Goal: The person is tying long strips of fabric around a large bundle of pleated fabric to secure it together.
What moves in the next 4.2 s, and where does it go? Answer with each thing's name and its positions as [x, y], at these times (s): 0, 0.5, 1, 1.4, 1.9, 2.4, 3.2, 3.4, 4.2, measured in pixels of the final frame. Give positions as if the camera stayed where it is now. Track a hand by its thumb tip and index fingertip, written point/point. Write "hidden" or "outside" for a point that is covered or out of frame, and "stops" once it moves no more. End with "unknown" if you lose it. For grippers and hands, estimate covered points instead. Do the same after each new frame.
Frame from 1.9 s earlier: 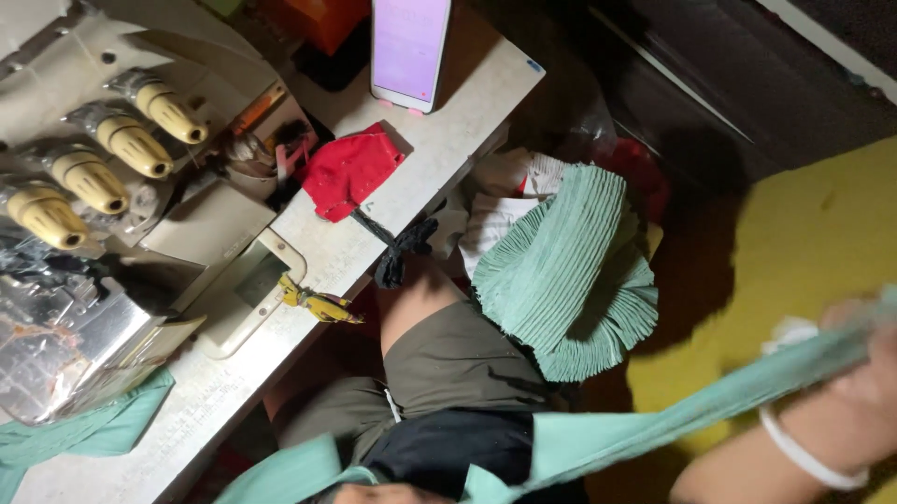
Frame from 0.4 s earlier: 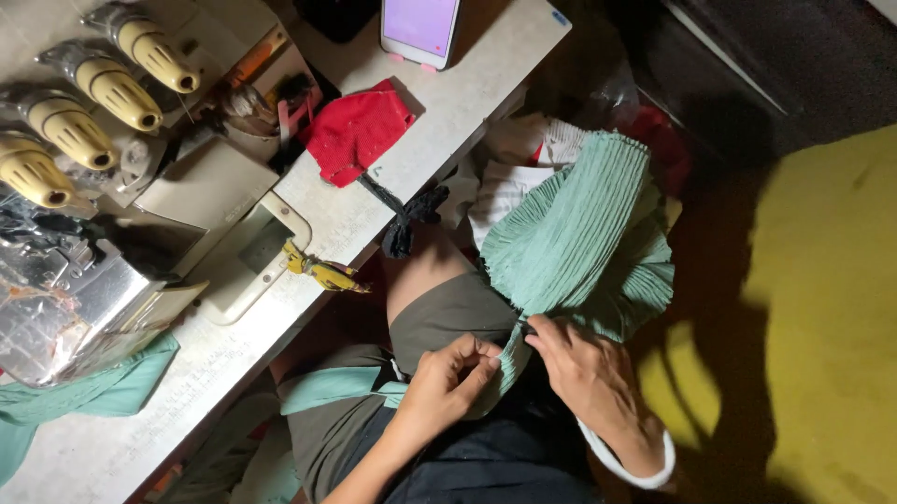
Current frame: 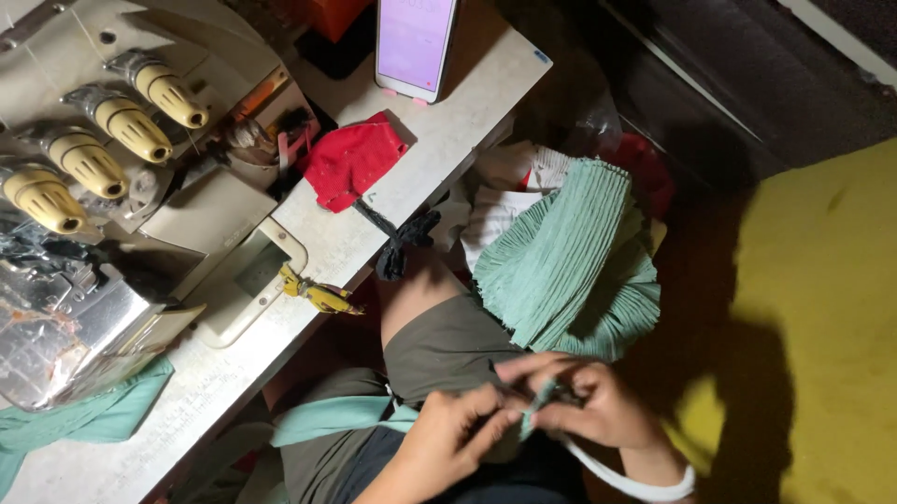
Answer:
long mint green fabric strip: [533, 409] [547, 364] [500, 363] [498, 374] [507, 380] [510, 383] [503, 374] [521, 366] [501, 362]
green-handled thread snips: [502, 381] hidden hidden hidden [539, 351] [554, 359] [644, 170] [646, 162] [558, 349]
left hand: [516, 417]/[520, 411] [476, 422]/[458, 435] [483, 377]/[481, 389] [484, 363]/[488, 371] [494, 372]/[495, 386] [499, 378]/[509, 377] [495, 393]/[486, 413] [511, 374]/[501, 388] [493, 356]/[486, 382]
right hand: [541, 418]/[534, 388] [670, 208]/[690, 195] [604, 166]/[626, 168] [575, 336]/[579, 306] [544, 366]/[541, 343] [532, 392]/[532, 344] [611, 178]/[638, 175] [605, 166]/[629, 166] [558, 362]/[566, 338]

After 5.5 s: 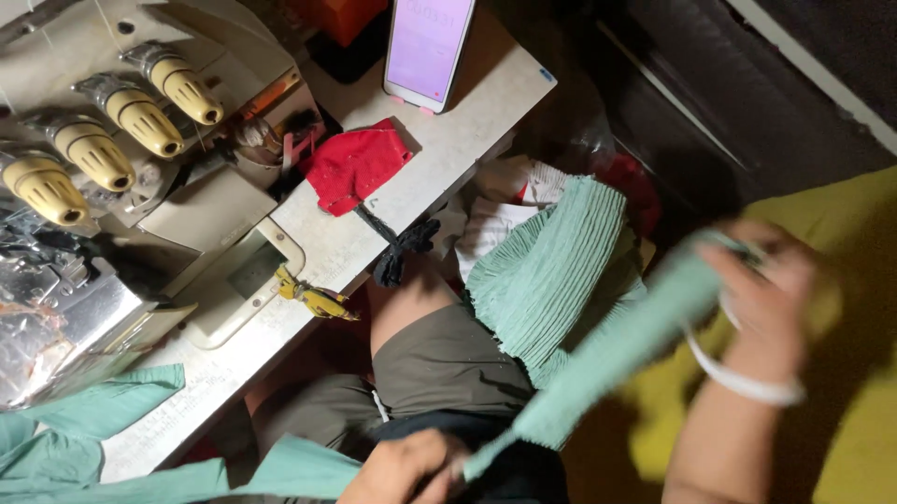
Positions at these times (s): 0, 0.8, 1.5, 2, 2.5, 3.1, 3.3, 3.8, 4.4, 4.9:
long mint green fabric strip: [547, 413] [493, 377] [386, 428] [546, 443] [474, 384] [482, 399] [484, 405] [523, 430] [533, 382] [501, 392]
green-handled thread snips: [746, 253] [579, 344] [703, 307] [793, 281] [643, 182] [530, 358] [506, 356] hidden hidden [642, 188]
left hand: [461, 470]/[466, 464] [480, 377]/[474, 391] [500, 439]/[519, 428] [454, 503]/[460, 495] [448, 408]/[453, 408] [469, 406]/[475, 404] [475, 411]/[467, 421] [500, 444]/[524, 424] [480, 439]/[473, 446] [490, 386]/[480, 405]
right hand: [712, 253]/[737, 250] [573, 355]/[583, 323] [538, 434]/[525, 405] [752, 275]/[768, 276] [606, 187]/[645, 192] [538, 373]/[538, 347] [516, 367]/[515, 345] [547, 443]/[523, 365] [670, 233]/[690, 223] [611, 186]/[636, 168]

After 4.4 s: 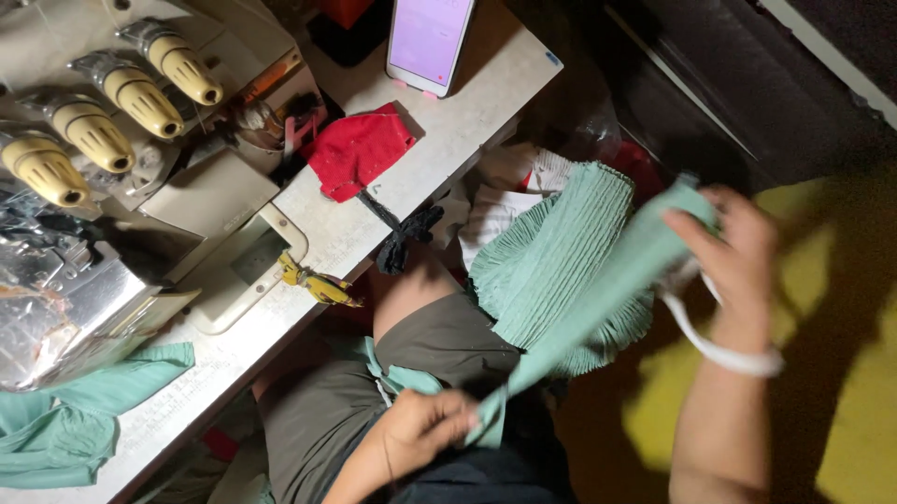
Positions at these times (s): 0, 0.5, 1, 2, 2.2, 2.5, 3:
long mint green fabric strip: [533, 367] [501, 377] [495, 383] [540, 375] [496, 371] [492, 371] [499, 381]
green-handled thread snips: hidden [646, 173] [539, 352] [734, 210] [645, 168] [669, 180] [524, 348]
left hand: [480, 423]/[473, 430] [490, 371]/[480, 390] [488, 372]/[474, 395] [490, 429]/[477, 434] [485, 385]/[456, 405] [485, 378]/[474, 395] [493, 381]/[472, 402]
right hand: [673, 218]/[694, 208] [614, 171]/[640, 152] [532, 358]/[543, 342] [695, 195]/[708, 192] [615, 170]/[625, 172] [619, 188]/[655, 151] [527, 356]/[530, 344]

